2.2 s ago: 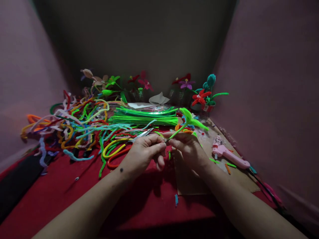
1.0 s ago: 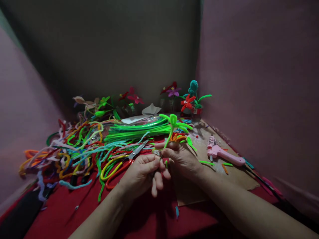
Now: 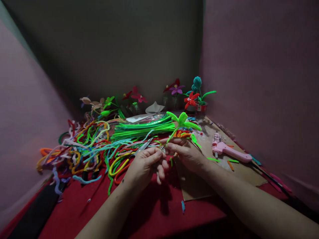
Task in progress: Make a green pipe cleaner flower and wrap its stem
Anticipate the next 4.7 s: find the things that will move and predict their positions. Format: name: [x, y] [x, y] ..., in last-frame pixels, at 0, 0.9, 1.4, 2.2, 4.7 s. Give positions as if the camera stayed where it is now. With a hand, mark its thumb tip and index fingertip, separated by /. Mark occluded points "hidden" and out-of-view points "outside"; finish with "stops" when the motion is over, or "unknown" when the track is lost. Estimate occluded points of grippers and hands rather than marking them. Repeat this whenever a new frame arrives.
bright green pipe cleaner flower: [177, 127] [175, 126] [173, 130] [174, 135] [174, 136]
left hand: [163, 152]/[165, 158] [167, 154]/[165, 158] [168, 152]/[168, 157] [163, 160]/[165, 162] [158, 146]/[160, 146]
right hand: [168, 146]/[160, 142] [167, 144]/[164, 143] [169, 149]/[171, 149] [168, 155]/[171, 155] unknown

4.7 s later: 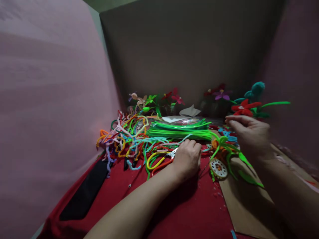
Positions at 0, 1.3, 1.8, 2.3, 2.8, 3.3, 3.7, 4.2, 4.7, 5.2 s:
dark green pipe cleaner: hidden [186, 127] [189, 127] [192, 126] [222, 96] [221, 115] [207, 129] [206, 146] [209, 156] [211, 165]
left hand: [202, 151]/[201, 151] [193, 137]/[188, 124] [192, 139]/[189, 124] [192, 139]/[189, 124] [191, 139]/[188, 125] [202, 140]/[199, 123] [191, 126]/[193, 127] [196, 137]/[195, 138] [192, 136]/[194, 138] [197, 140]/[200, 143]

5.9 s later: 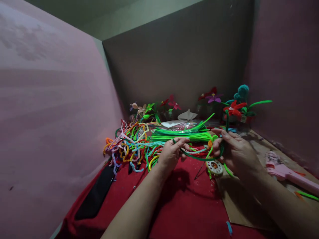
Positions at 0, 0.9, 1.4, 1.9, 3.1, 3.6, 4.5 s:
dark green pipe cleaner: [209, 159] [222, 170] [213, 175] [211, 168] [218, 142] [206, 167] [199, 169]
dark green pipe cleaner: hidden hidden [105, 91] [221, 155] [211, 150] [214, 164] [201, 178]
left hand: [184, 138]/[189, 140] [123, 128]/[120, 126] [107, 89]/[91, 71] [223, 157]/[226, 158] [204, 141]/[202, 140] [216, 140]/[217, 141] [190, 133]/[197, 137]
right hand: [222, 132]/[214, 131] [207, 143]/[204, 148] [206, 143]/[207, 150] [210, 140]/[209, 139] [214, 144]/[208, 140] [205, 148]/[201, 157] [201, 166]/[194, 152]

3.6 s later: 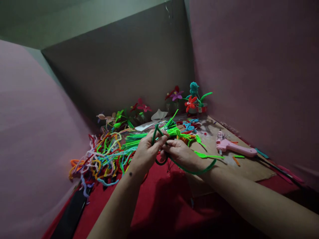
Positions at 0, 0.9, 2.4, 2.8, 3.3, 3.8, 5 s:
dark green pipe cleaner: [163, 161] [155, 166] [162, 147] [162, 153] [171, 154] [171, 159] [161, 146]
dark green pipe cleaner: [169, 157] [156, 173] [167, 149] [157, 146] [166, 148] [164, 146] [160, 144]
left hand: [167, 136]/[170, 137] [138, 137]/[149, 138] [160, 152]/[160, 156] [164, 149]/[163, 154] [172, 153]/[171, 159] [172, 154]/[169, 158] [124, 142]/[124, 143]
right hand: [162, 145]/[161, 153] [160, 162]/[154, 151] [167, 144]/[160, 143] [163, 144]/[160, 141] [171, 133]/[164, 134] [172, 132]/[167, 135] [188, 121]/[187, 126]

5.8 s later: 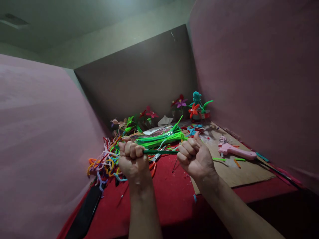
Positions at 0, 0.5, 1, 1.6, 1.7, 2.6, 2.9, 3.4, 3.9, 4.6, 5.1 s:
dark green pipe cleaner: [160, 152] [151, 155] [159, 152] [173, 149] [175, 147] [177, 148] [175, 142] [168, 148] [170, 149] [170, 154] [167, 155]
dark green pipe cleaner: [159, 151] [153, 153] [159, 150] [171, 142] [173, 141] [177, 145] [174, 140] [166, 146] [168, 147] [168, 153] [166, 152]
left hand: [120, 143]/[121, 143] [115, 131]/[124, 130] [136, 121]/[146, 123] [152, 129]/[159, 128] [161, 138]/[167, 139] [180, 162]/[182, 164] [167, 149]/[168, 151] [168, 144]/[164, 151] [168, 151]/[171, 149] [167, 154]/[172, 154] [167, 155]/[165, 161]
right hand: [198, 130]/[199, 151] [215, 138]/[218, 146] [163, 157]/[163, 163] [167, 140]/[165, 138] [171, 137]/[168, 135] [175, 144]/[173, 144] [174, 145]/[172, 146] [169, 150]/[168, 153] [174, 151]/[171, 154] [175, 156]/[172, 158] [171, 159]/[172, 165]

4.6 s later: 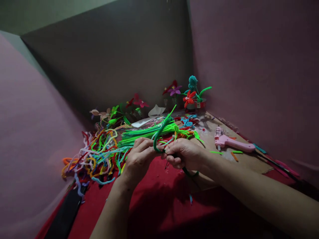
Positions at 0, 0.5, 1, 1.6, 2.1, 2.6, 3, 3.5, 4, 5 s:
dark green pipe cleaner: [162, 151] [159, 153] [162, 152] [166, 170] [165, 156] [169, 158] [167, 160] [169, 171] [169, 181] [177, 183]
dark green pipe cleaner: [159, 151] [158, 150] [161, 149] [168, 167] [166, 151] [166, 155] [165, 158] [168, 168] [170, 177] [180, 183]
left hand: [159, 152]/[164, 152] [159, 154]/[157, 161] [164, 154]/[160, 162] [164, 169]/[166, 175] [167, 154]/[161, 160] [164, 154]/[166, 153] [164, 156]/[162, 163] [159, 156]/[157, 162] [156, 161]/[154, 170] [168, 163]/[166, 167]
right hand: [168, 154]/[165, 157] [164, 158]/[165, 166] [170, 158]/[171, 166] [170, 173]/[173, 186] [172, 164]/[171, 175] [173, 166]/[172, 178] [173, 168]/[167, 176] [185, 190]/[179, 192] [201, 196]/[187, 201] [170, 173]/[171, 181]

